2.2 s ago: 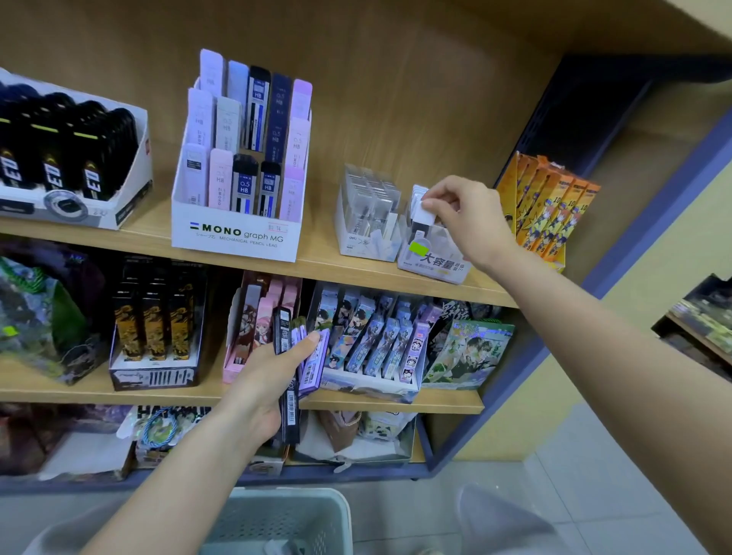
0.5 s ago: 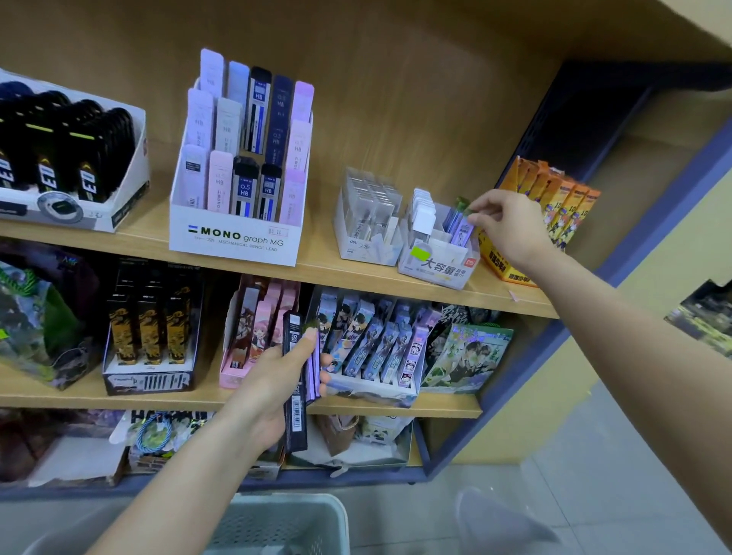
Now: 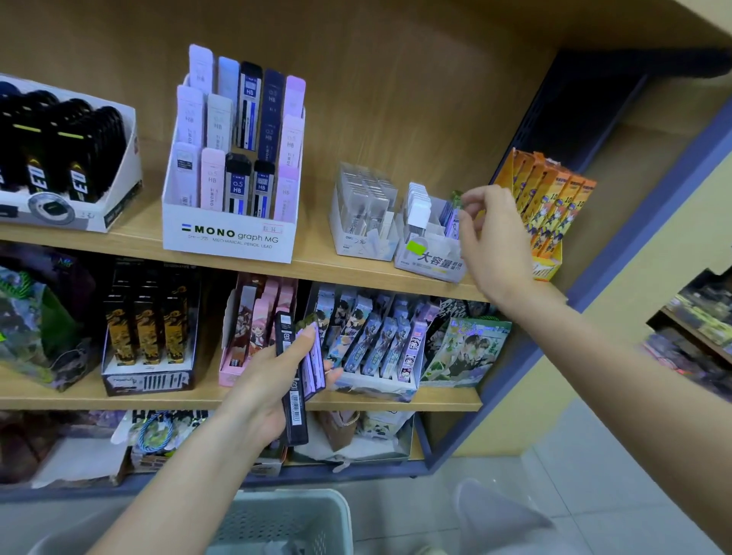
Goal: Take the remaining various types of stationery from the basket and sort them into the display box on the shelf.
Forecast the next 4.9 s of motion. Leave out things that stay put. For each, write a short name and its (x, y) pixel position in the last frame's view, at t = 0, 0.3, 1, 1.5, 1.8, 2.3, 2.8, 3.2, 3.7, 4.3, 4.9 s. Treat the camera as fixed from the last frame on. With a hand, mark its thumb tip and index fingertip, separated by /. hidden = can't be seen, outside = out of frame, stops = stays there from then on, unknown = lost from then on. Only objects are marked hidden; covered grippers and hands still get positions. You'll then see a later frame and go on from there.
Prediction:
purple lead case with green cap: (316, 358) (323, 364) (475, 215) (458, 222) (456, 222) (459, 219) (459, 219) hidden hidden hidden hidden
purple lead case with green cap: (308, 364) (311, 372) (312, 378) (307, 366) (318, 363) (333, 380) (447, 252) (478, 214) (458, 226) stops
black-capped striped MONO lead case: (295, 403) (295, 409) (293, 413) (293, 408) (295, 415) (299, 428) (296, 418) (323, 398) (329, 378) (338, 370) (357, 343)
black lead case: (285, 346) (289, 350) (292, 348) (284, 342) (295, 346) (314, 351) (304, 354) (316, 349) (318, 347) (319, 350) (333, 336)
left hand: (317, 328)/(325, 340) (327, 336)/(331, 350) (325, 337)/(331, 356) (314, 341)/(323, 345) (331, 338)/(340, 341) (349, 353)/(350, 358) (321, 346)/(315, 359) (335, 352)/(344, 353) (338, 337)/(350, 350) (343, 353)/(352, 343) (346, 341)/(362, 339)
right hand: (466, 209)/(464, 197) (344, 313)/(348, 328) (506, 187)/(499, 184) (466, 205)/(461, 202) (469, 202)/(475, 189) (337, 329)/(340, 344) (476, 225)/(470, 226) (509, 186)/(505, 184) (459, 208)/(465, 193) (424, 259)/(418, 247) (371, 335)/(370, 330)

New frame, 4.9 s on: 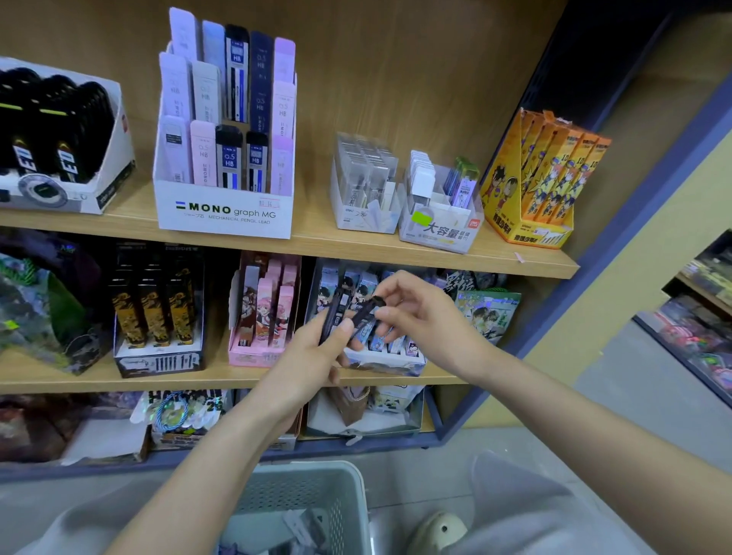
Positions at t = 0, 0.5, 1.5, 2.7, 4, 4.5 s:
black-capped striped MONO lead case: (361, 317) (358, 316) (246, 138) (276, 145) (258, 162) hidden
black lead case: (336, 311) (329, 312) (166, 274) hidden hidden hidden
left hand: (350, 316)/(366, 313) (341, 317)/(357, 305) (148, 269)/(160, 300) (215, 209)/(215, 179) (166, 381)/(171, 365) (151, 540)/(148, 516)
right hand: (376, 309)/(374, 304) (373, 314)/(364, 295) (266, 147)/(253, 134) (295, 117)/(281, 116) (288, 316)/(286, 313) (249, 535)/(247, 514)

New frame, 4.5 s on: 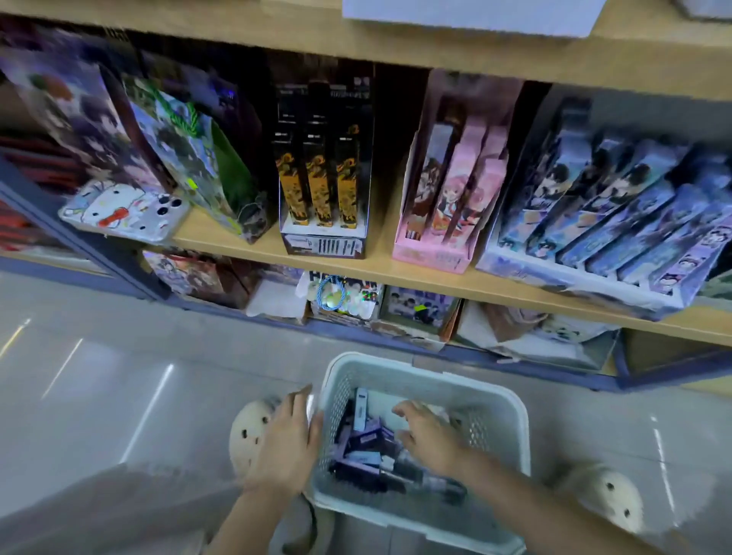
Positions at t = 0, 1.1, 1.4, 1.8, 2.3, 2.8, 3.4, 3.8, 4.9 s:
white-capped clear lead case: hidden hidden hidden hidden hidden hidden hidden (418, 428) (534, 380)
left hand: (315, 406)/(311, 383) (331, 402)/(329, 411) (329, 401)/(326, 393) (373, 395)/(376, 407) (335, 401)/(337, 391) (337, 402)/(338, 394) (359, 425)/(354, 430) (401, 428)/(395, 445) (462, 302)/(440, 335)
right hand: (395, 424)/(392, 403) (374, 447)/(379, 429) (390, 424)/(391, 424) (361, 455)/(351, 403) (382, 447)/(385, 415) (371, 461)/(365, 443) (398, 440)/(406, 449) (420, 425)/(417, 439) (505, 325)/(476, 350)

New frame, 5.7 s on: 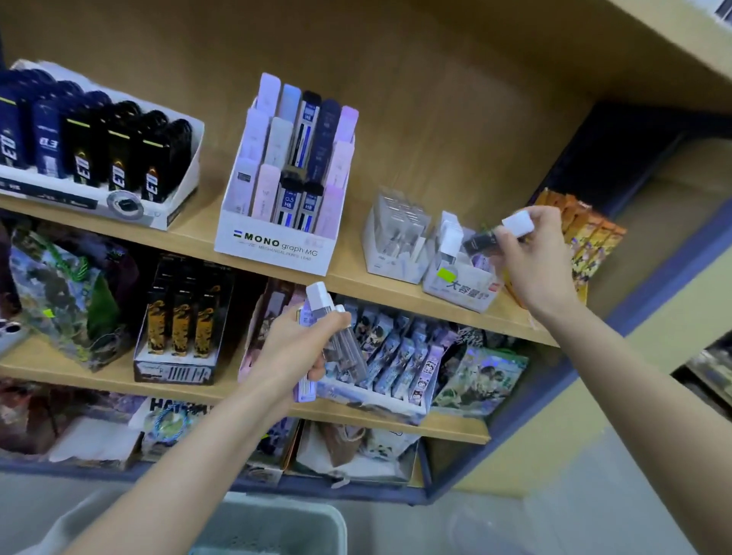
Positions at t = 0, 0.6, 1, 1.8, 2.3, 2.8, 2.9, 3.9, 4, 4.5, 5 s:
white-capped clear lead case: (499, 232) (452, 244) (454, 249) hidden hidden hidden hidden hidden hidden hidden hidden
white-capped clear lead case: (350, 349) (355, 348) (351, 347) (480, 237) (459, 247) (455, 250) (455, 250) hidden hidden hidden hidden
white-capped clear lead case: (328, 320) (333, 320) (327, 323) (324, 327) (326, 326) (346, 341) (351, 348) (466, 244) (458, 247) stops
white-capped clear lead case: hidden hidden hidden hidden (340, 348) (351, 368) (347, 379) (336, 352) (335, 351) (342, 346) (417, 305)
purple lead case with green cap: (305, 364) (309, 363) (307, 367) (301, 369) (304, 367) (308, 372) (310, 380) (295, 385) (294, 382) (298, 376) (306, 389)
purple lead case with green cap: hidden hidden hidden hidden hidden hidden hidden (303, 339) (302, 338) (309, 328) (326, 342)
left hand: (346, 318)/(329, 323) (350, 319)/(335, 325) (346, 318)/(331, 328) (343, 315)/(325, 326) (337, 309)/(333, 325) (357, 328)/(348, 337) (365, 340)/(357, 347) (337, 338)/(332, 347) (337, 336)/(332, 345) (345, 333)/(338, 332) (357, 332)/(340, 359)
right hand: (503, 224)/(518, 218) (447, 250)/(455, 233) (351, 341)/(353, 346) (467, 237)/(489, 224) (455, 245)/(463, 234) (375, 303)/(374, 288) (355, 311)/(350, 311) (477, 226)/(481, 225) (465, 234)/(468, 232) (431, 260)/(430, 254) (428, 286)/(423, 285)

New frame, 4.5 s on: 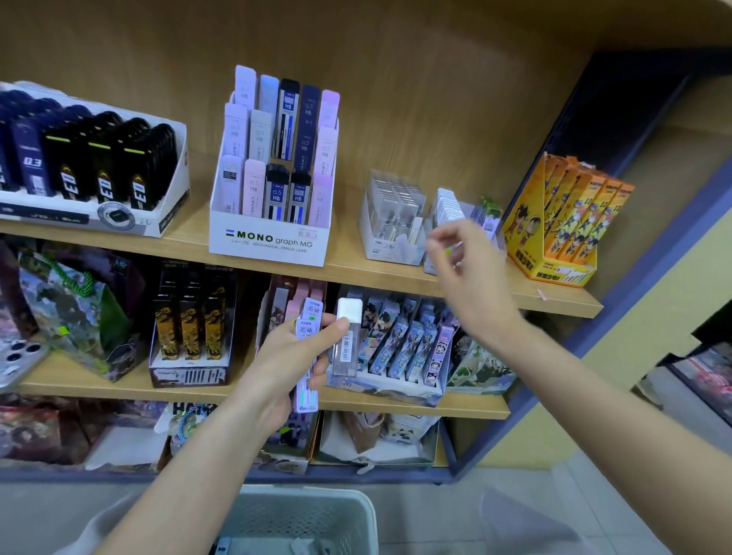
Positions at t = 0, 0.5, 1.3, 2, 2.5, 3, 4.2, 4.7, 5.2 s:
white-capped clear lead case: (347, 335) (417, 286) (468, 208) stops
white-capped clear lead case: hidden hidden hidden (343, 349) (325, 376) (292, 335) (326, 340) (333, 340) (337, 342)
purple lead case with green cap: (305, 368) (314, 381) (341, 360) (355, 351) (362, 331) (341, 348) (491, 228) stops
purple lead case with green cap: (311, 320) (329, 333) (356, 323) (362, 317) (346, 317) (302, 318) (343, 320) (355, 317) (361, 336)
left hand: (347, 322)/(342, 322) (359, 319)/(345, 348) (358, 314)/(366, 328) (369, 326)/(375, 322) (346, 309)/(359, 330) (323, 308)/(320, 324) (344, 318)/(348, 322) (357, 316)/(360, 311) (376, 333)/(377, 320)
right hand: (427, 239)/(426, 233) (426, 266)/(422, 265) (459, 206)/(467, 196) (462, 192)/(454, 181) (377, 309)/(376, 308) (356, 378)/(351, 360) (504, 207)/(497, 199) (503, 205)/(500, 193) (378, 307)/(373, 317)

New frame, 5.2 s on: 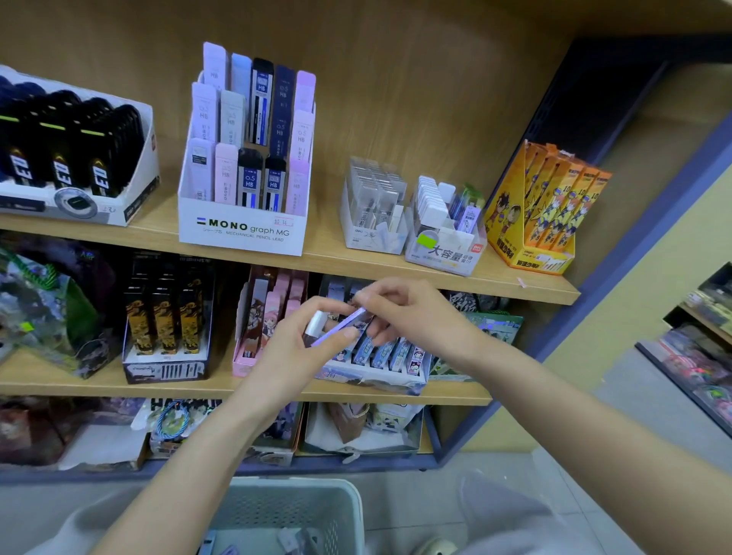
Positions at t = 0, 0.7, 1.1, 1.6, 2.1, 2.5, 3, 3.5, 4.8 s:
white-capped clear lead case: (313, 332) (323, 327) (329, 316) (337, 311) (386, 331) (504, 165) (456, 190) (456, 196) hidden
purple lead case with green cap: (340, 326) (490, 197) (466, 214) (465, 211) (465, 211) hidden hidden hidden hidden
left hand: (355, 323)/(357, 309) (329, 324)/(337, 311) (342, 314)/(350, 303) (340, 314)/(345, 300) (374, 335)/(375, 328) (428, 200)/(437, 190) (434, 214)/(441, 199) (422, 223)/(425, 205) (164, 546)/(160, 524)
right hand: (357, 296)/(353, 307) (519, 181)/(513, 171) (483, 203)/(478, 183) (470, 215)/(459, 211) (406, 320)/(396, 317) (514, 146)/(507, 148) (449, 172)/(448, 173) (459, 157)/(456, 160) outside

